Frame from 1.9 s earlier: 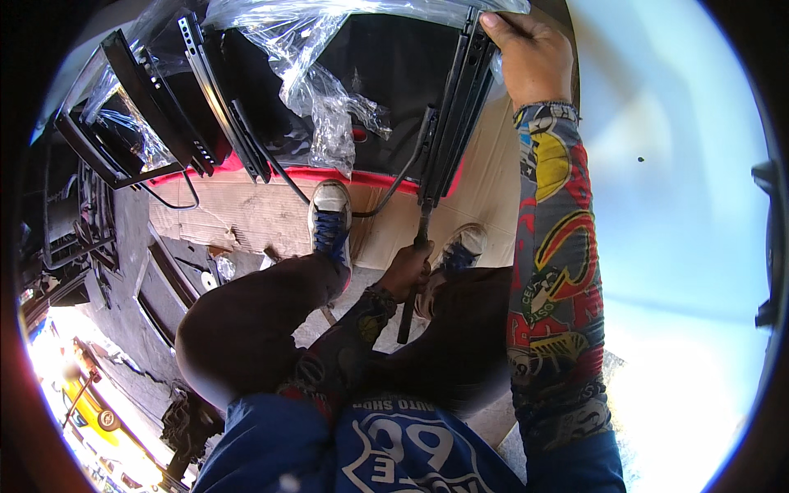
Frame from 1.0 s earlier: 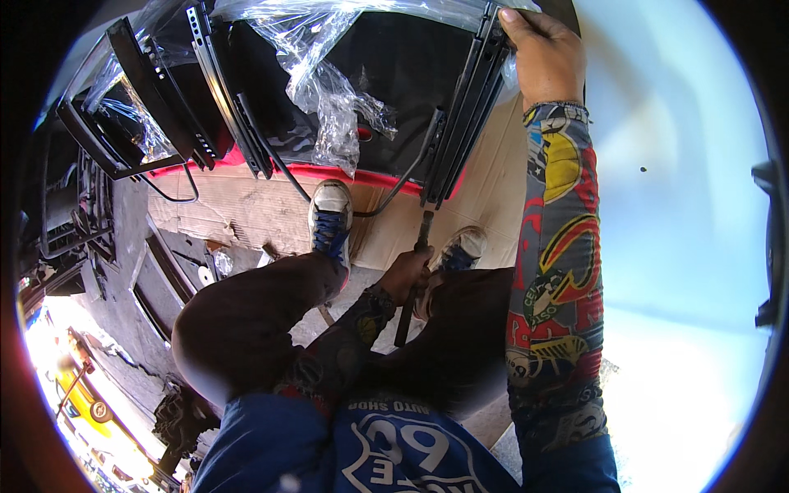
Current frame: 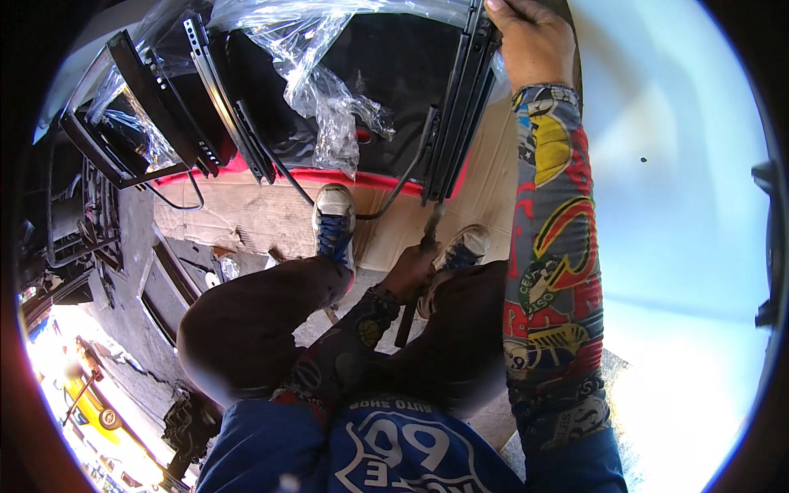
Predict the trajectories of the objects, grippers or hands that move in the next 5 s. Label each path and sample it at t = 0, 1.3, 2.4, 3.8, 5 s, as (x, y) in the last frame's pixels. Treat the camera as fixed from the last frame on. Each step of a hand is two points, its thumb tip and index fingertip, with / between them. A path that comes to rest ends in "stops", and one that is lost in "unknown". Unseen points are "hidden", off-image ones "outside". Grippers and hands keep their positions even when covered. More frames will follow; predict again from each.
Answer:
dark-handled hammer: (420, 266) (417, 263) (406, 273) hidden (296, 280)
left hand: (441, 244)/(433, 259) (435, 239)/(431, 255) (429, 248)/(423, 265) (216, 362)/(216, 359) (246, 274)/(249, 277)
right hand: (494, 1)/(495, 6) (494, 0)/(497, 4) (495, 3)/(501, 8) (339, 234)/(339, 219) (241, 267)/(248, 258)

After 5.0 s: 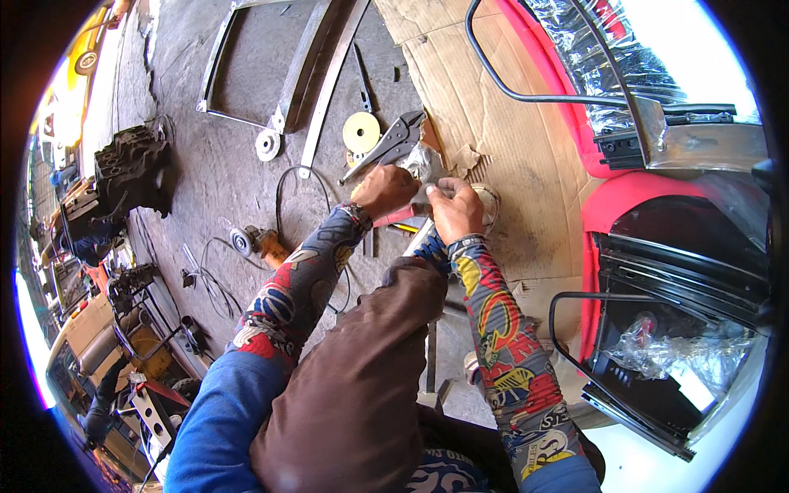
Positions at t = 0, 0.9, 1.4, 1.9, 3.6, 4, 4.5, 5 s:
small clear plastic bag of bolts and washers: (423, 166) (508, 177) (496, 176) (496, 171) (488, 173) (480, 169) (494, 175) (500, 185)
left hand: (414, 186)/(408, 186) (491, 179)/(483, 173) (485, 176)/(475, 170) (488, 175)/(483, 167) (459, 155)/(466, 162) (471, 163)/(477, 150) (484, 171)/(481, 166) (490, 173)/(486, 174)
right hand: (432, 188)/(443, 184) (512, 188)/(531, 174) (503, 174)/(507, 172) (499, 181)/(497, 166) (502, 181)/(503, 170) (499, 173)/(498, 158) (499, 168)/(499, 163) (506, 173)/(499, 163)

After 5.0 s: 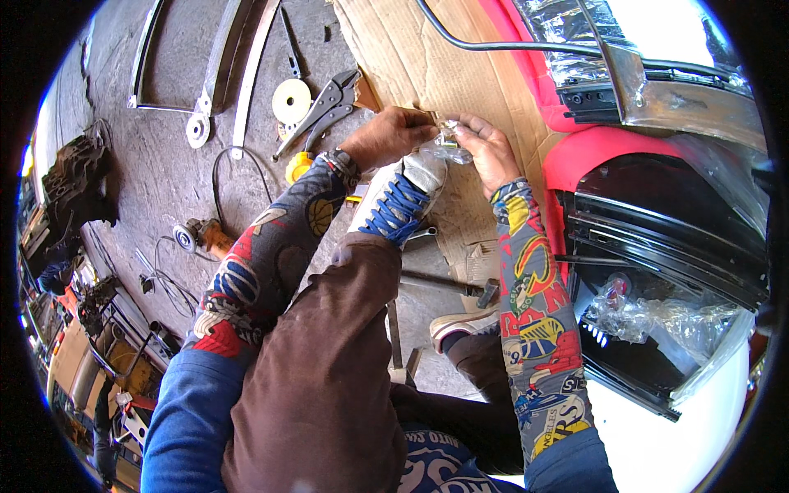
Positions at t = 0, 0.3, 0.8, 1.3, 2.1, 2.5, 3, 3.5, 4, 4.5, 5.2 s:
small clear plastic bag of bolts and washers: (449, 143) (451, 149) (440, 168) (441, 174) (435, 188) (436, 186) (435, 200) (445, 190) (450, 196) (456, 183) (466, 159)
yellow cutting disc: (291, 100) (291, 100) (291, 100) (291, 100) (291, 100) (291, 100) (291, 100) (291, 100) (284, 105) (263, 92) (263, 92)
worn yellow-orange disc: (286, 130) (286, 130) (286, 130) (286, 130) (286, 130) (286, 130) (286, 130) (286, 130) (286, 130) (286, 130) (293, 106)
steel locking pliers: (318, 110) (318, 110) (318, 110) (318, 110) (318, 110) (318, 110) (318, 110) (318, 110) (318, 110) (371, 154) (353, 129)
dark locking pliers: (327, 122) (327, 122) (327, 122) (327, 122) (327, 122) (327, 122) (327, 122) (327, 122) (327, 122) (379, 166) (361, 155)
left hand: (437, 131)/(432, 133) (438, 138)/(435, 135) (429, 158)/(427, 153) (430, 170)/(428, 164) (433, 194)/(420, 183) (428, 176)/(418, 176) (427, 202)/(432, 188) (348, 145)/(362, 142) (318, 141)/(298, 126) (350, 160)/(335, 160) (294, 123)/(286, 119)
right hand: (455, 129)/(447, 119) (453, 160)/(447, 131) (451, 158)/(443, 143) (446, 166)/(440, 147) (447, 182)/(439, 162) (461, 168)/(439, 165) (453, 175)/(435, 180) (460, 169)/(458, 162) (453, 177)/(452, 170) (469, 166)/(468, 160) (476, 156)/(480, 139)

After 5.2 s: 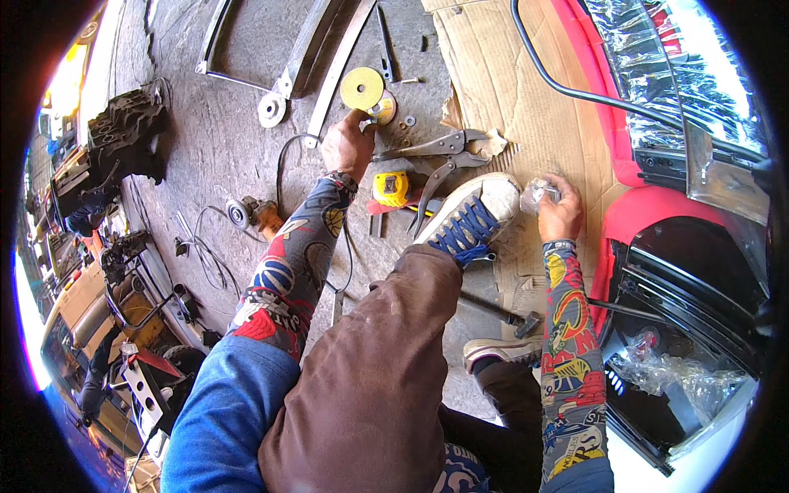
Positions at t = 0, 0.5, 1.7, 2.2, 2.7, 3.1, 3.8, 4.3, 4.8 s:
small clear plastic bag of bolts and washers: (538, 195) (546, 205) stops
left hand: (375, 124)/(367, 118) (404, 140)/(396, 139) (409, 127)/(397, 125) (411, 120)/(400, 115) (414, 126)/(398, 127) (529, 200)/(520, 186) (414, 87)/(399, 83) (530, 248)/(540, 229) (528, 207)/(526, 202)
right hand: (544, 192)/(550, 176) (515, 189)/(521, 171) (549, 233)/(554, 221) (547, 232)/(552, 219) (538, 220)/(541, 210) (549, 195)/(534, 193) (540, 233)/(560, 225) (553, 223)/(528, 209) (548, 234)/(542, 227)

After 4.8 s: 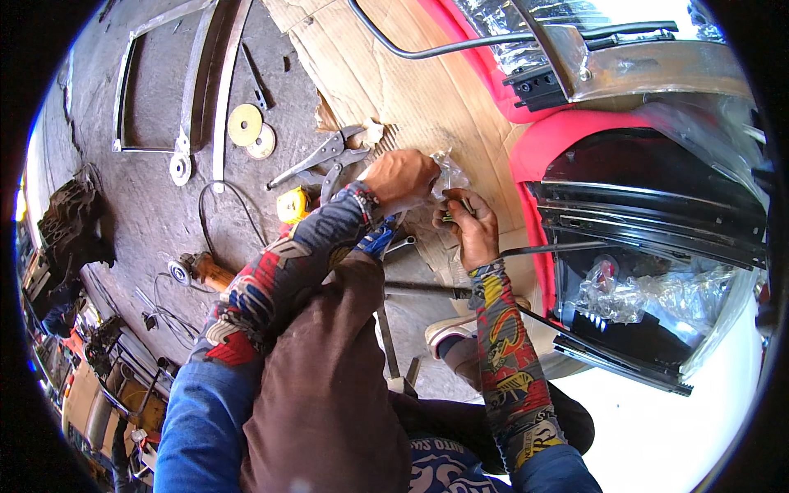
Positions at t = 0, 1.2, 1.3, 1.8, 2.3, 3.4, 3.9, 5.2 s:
small clear plastic bag of bolts and washers: (446, 176) (436, 155) (438, 149) (435, 158) (432, 161) outside outside (548, 453)
left hand: (425, 180)/(423, 177) (415, 152)/(423, 149) (415, 154)/(426, 150) (415, 155)/(421, 148) (417, 152)/(423, 146) outside outside (573, 464)/(584, 456)
right hand: (454, 199)/(447, 195) (450, 156)/(460, 148) (449, 156)/(457, 142) (445, 152)/(449, 147) (443, 153)/(449, 152) outside outside (590, 453)/(570, 437)

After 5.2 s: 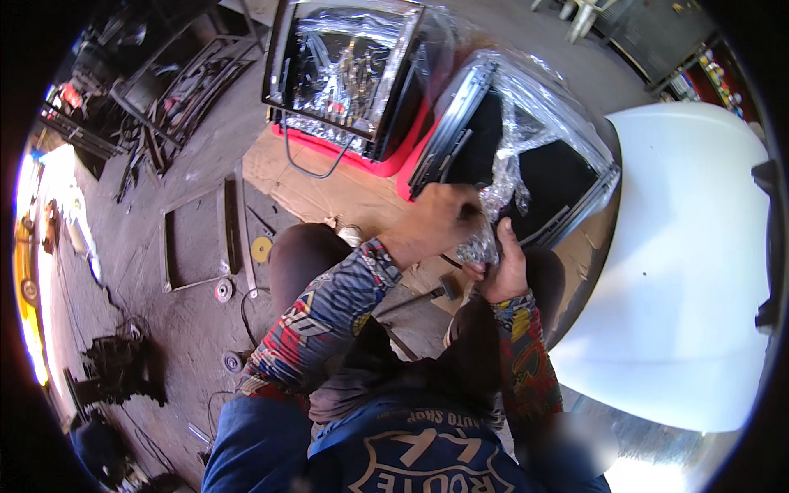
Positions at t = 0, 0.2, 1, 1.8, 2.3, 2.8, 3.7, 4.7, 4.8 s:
small clear plastic bag of bolts and washers: (476, 244) (478, 225) (466, 232) (468, 247) (471, 251) (485, 249) (486, 248) (507, 236) (490, 234)
left hand: (476, 218)/(476, 210) (474, 199)/(471, 200) (462, 204)/(462, 219) (468, 230)/(474, 221) (470, 233)/(476, 221) (484, 233)/(483, 225) (492, 234)/(491, 222) (498, 220)/(496, 213) (482, 213)/(484, 202)
right hand: (506, 220)/(477, 226) (503, 227)/(484, 229) (492, 227)/(474, 223) (484, 226)/(468, 227) (489, 225)/(472, 240) (501, 225)/(483, 233) (503, 223)/(489, 227) (526, 219)/(506, 218) (521, 228)/(497, 229)

